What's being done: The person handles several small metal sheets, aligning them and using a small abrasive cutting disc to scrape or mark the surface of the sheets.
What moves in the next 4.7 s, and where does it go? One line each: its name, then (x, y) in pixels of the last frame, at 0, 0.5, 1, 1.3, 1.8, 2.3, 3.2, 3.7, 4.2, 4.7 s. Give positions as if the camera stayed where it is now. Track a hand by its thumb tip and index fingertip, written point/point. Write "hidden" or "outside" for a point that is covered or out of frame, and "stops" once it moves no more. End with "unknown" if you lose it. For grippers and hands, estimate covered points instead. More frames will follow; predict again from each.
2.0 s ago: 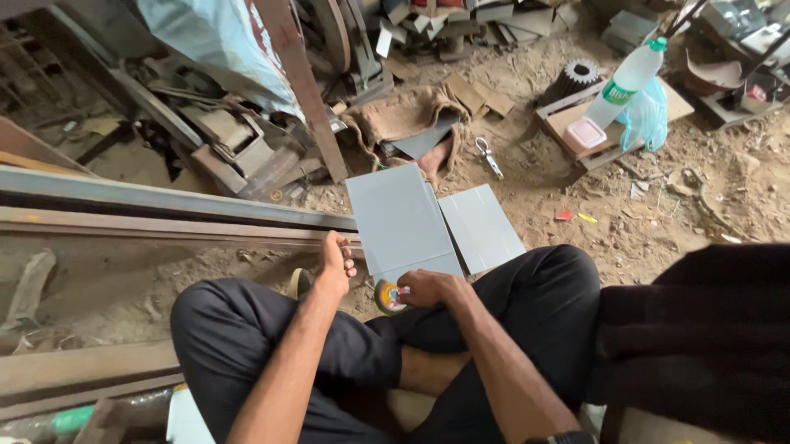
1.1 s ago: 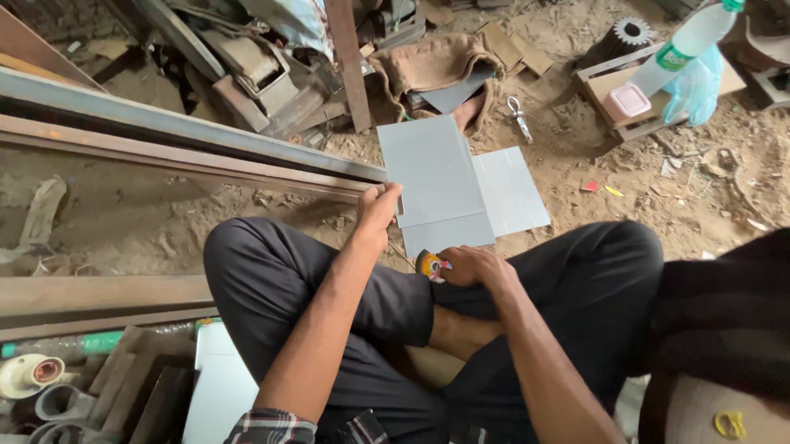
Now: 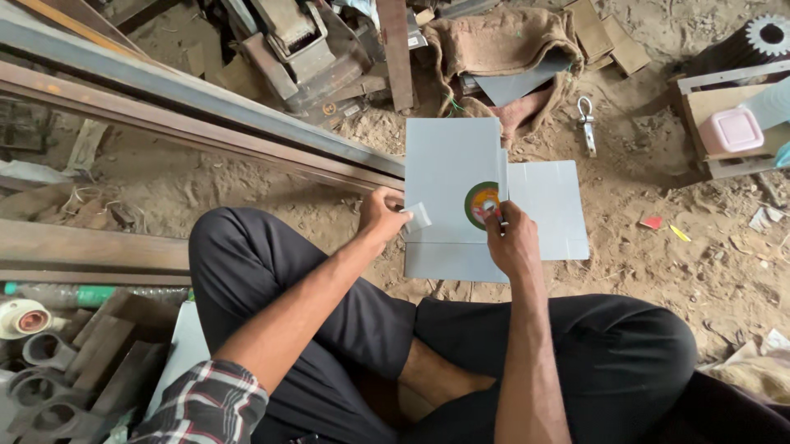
green and orange abrasive cutting disc: (486, 205) (484, 208) (484, 207) (484, 206) (483, 207) (481, 206) (481, 207) (480, 206) (453, 220) (436, 207)
left hand: (409, 215)/(406, 202) (414, 227)/(405, 218) (411, 221)/(402, 219) (411, 222)/(402, 222) (412, 224)/(403, 222) (413, 224)/(402, 223) (412, 223)/(405, 223) (406, 204)/(400, 220) (421, 218)/(407, 210) (423, 222)/(407, 208)
right hand: (488, 211)/(495, 217) (487, 215)/(492, 221) (486, 214)/(493, 221) (486, 213)/(494, 220) (484, 214)/(492, 220) (485, 214)/(491, 217) (484, 214)/(491, 215) (484, 215)/(489, 211) (454, 228)/(459, 227) (435, 211)/(441, 223)

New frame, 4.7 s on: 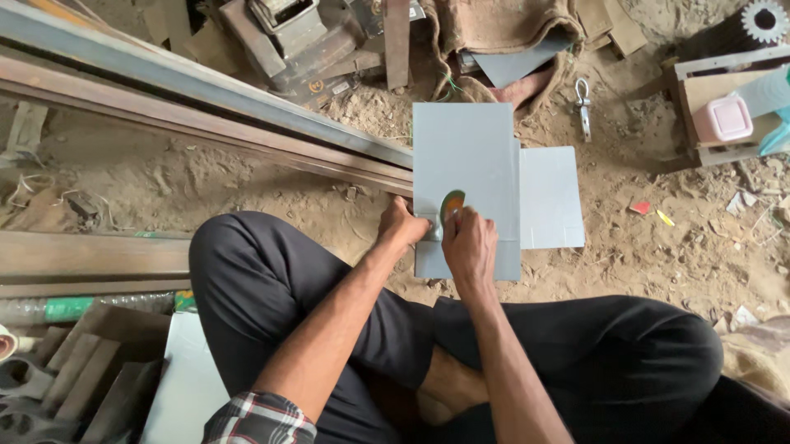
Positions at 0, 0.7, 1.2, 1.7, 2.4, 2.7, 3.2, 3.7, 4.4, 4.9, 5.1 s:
green and orange abrasive cutting disc: (453, 210) (453, 230) (449, 226) (449, 221) (452, 199) (455, 226) (457, 227) (457, 228) (455, 206) (457, 204) (466, 226)
left hand: (432, 222)/(414, 206) (427, 215)/(409, 204) (426, 213)/(409, 205) (426, 216)/(409, 208) (428, 221)/(410, 212) (429, 222)/(412, 216) (429, 221)/(412, 213) (429, 226)/(411, 222) (433, 227)/(413, 220) (434, 226)/(413, 219) (442, 221)/(422, 217)
right hand: (452, 214)/(457, 228) (446, 237)/(462, 238) (444, 232)/(454, 233) (446, 230)/(447, 233) (452, 214)/(451, 219) (452, 234)/(456, 242) (454, 238)/(458, 239) (456, 242)/(458, 244) (454, 220)/(456, 227) (456, 218)/(457, 224) (464, 232)/(464, 236)

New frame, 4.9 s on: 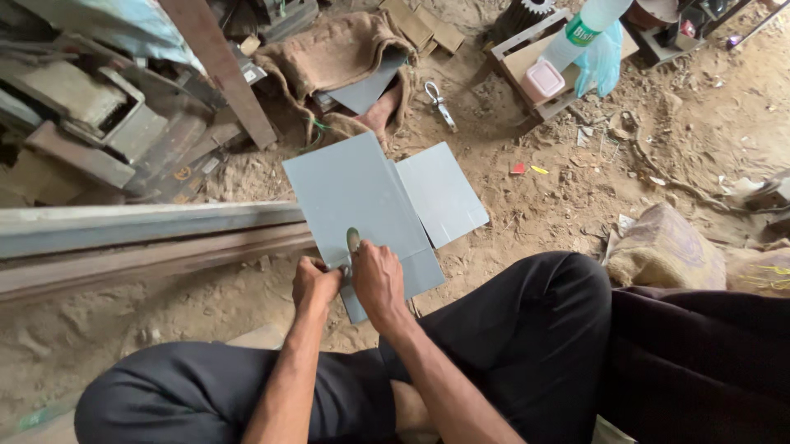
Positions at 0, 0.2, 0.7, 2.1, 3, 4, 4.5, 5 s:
green and orange abrasive cutting disc: (354, 243) (369, 260) (373, 261) (373, 218) (458, 234) (351, 257) stops
small rectangular metal template: (341, 268) (349, 261) (351, 262) (359, 267) (340, 266) (340, 259) (346, 250) (344, 251)
grey rectangular metal sheet: (349, 201) (349, 201) (349, 201) (362, 212) (407, 247) (393, 242) stops
left hand: (345, 268)/(323, 269) (350, 261)/(331, 264) (348, 262)/(329, 260) (352, 264)/(329, 256) (356, 273)/(345, 261) (334, 259)/(329, 258) (333, 253)/(329, 250) (336, 251)/(327, 251)
right hand: (358, 256)/(362, 261) (369, 267)/(372, 270) (369, 266)/(381, 271) (370, 226)/(375, 230) (447, 238)/(449, 236) (356, 268)/(360, 267) (338, 262)/(329, 250) (345, 264)/(341, 249)

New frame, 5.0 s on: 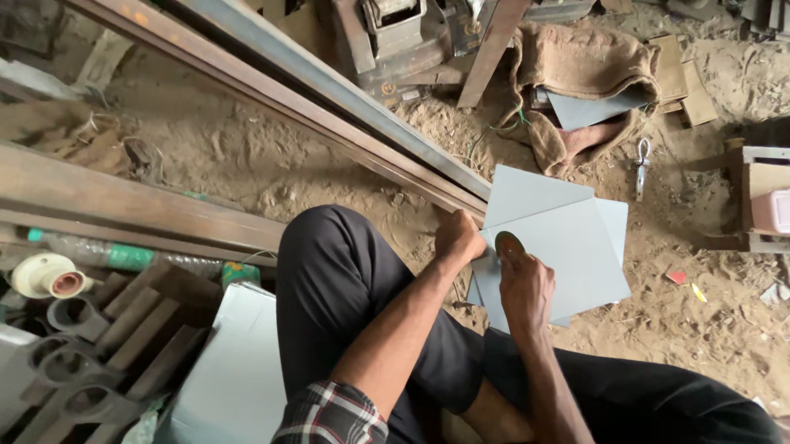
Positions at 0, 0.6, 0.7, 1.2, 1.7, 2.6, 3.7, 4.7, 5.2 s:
green and orange abrasive cutting disc: (510, 249) (504, 246) (503, 245) (496, 219) (496, 218) (629, 269) (596, 279) (628, 268) (612, 264)
small rectangular metal template: (488, 241) (482, 239) (481, 240) (475, 240) (475, 240) (476, 189) (462, 238) (455, 223) (456, 242)
grey rectangular metal sheet: (552, 263) (552, 263) (552, 263) (552, 263) (552, 263) (550, 264) (544, 259) (553, 249) (550, 242)
left hand: (481, 237)/(471, 231) (475, 237)/(468, 229) (471, 236)/(467, 227) (470, 236)/(464, 230) (477, 238)/(466, 234) (481, 195)/(475, 191) (465, 233)/(461, 228) (456, 213)/(452, 210) (459, 248)/(462, 229)
right hand: (504, 256)/(508, 242) (503, 256)/(504, 257) (503, 256)/(503, 248) (495, 230)/(497, 225) (497, 228)/(498, 232) (618, 275)/(622, 279) (591, 289)/(598, 285) (621, 276)/(630, 266) (609, 273)/(611, 265)

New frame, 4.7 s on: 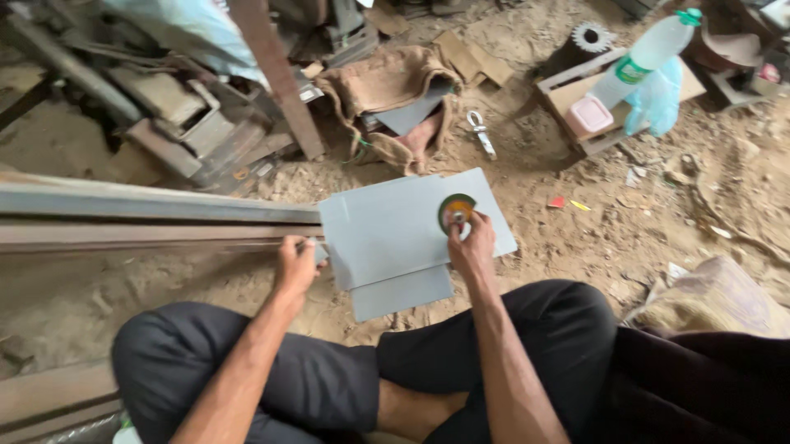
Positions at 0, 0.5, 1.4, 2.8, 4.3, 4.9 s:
green and orange abrasive cutting disc: (458, 215) (446, 218) (438, 221) (456, 219) stops
small rectangular metal template: (317, 252) (322, 267) (323, 261) (342, 267) (352, 259) (354, 257)
grey rectangular metal sheet: (389, 232) (386, 227) (385, 216) (400, 212) (389, 216) (389, 216)
left hand: (311, 243)/(311, 242) (327, 270)/(323, 253) (326, 264)/(322, 253) (340, 267)/(328, 257) (340, 262)/(336, 259) (342, 259)/(338, 257)
right hand: (455, 224)/(460, 212) (445, 226)/(448, 219) (438, 229)/(444, 229) (448, 222)/(455, 227) (450, 235)/(456, 229) (453, 235)/(460, 227)

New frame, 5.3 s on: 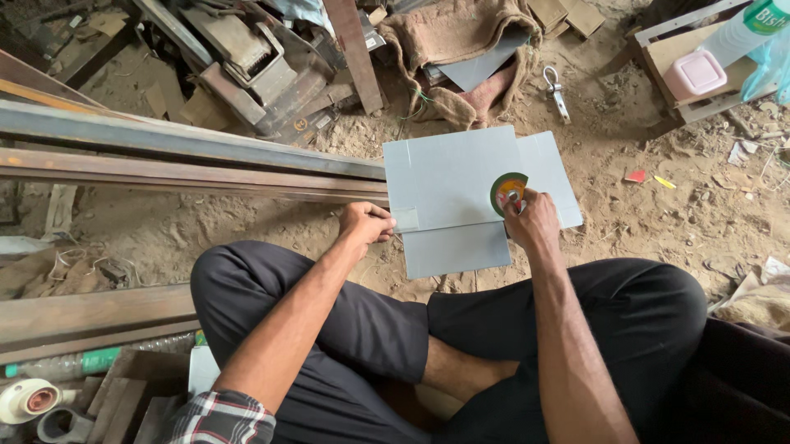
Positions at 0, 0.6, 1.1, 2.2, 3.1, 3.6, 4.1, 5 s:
green and orange abrasive cutting disc: (511, 195) (509, 194) (509, 195) (478, 193) (409, 213) (415, 204) stops
right hand: (510, 205)/(519, 197) (508, 206)/(518, 197) (507, 206)/(517, 196) (476, 198)/(481, 205) (405, 217)/(407, 226) (407, 210)/(424, 224) (410, 212)/(429, 217) (412, 213)/(431, 217)

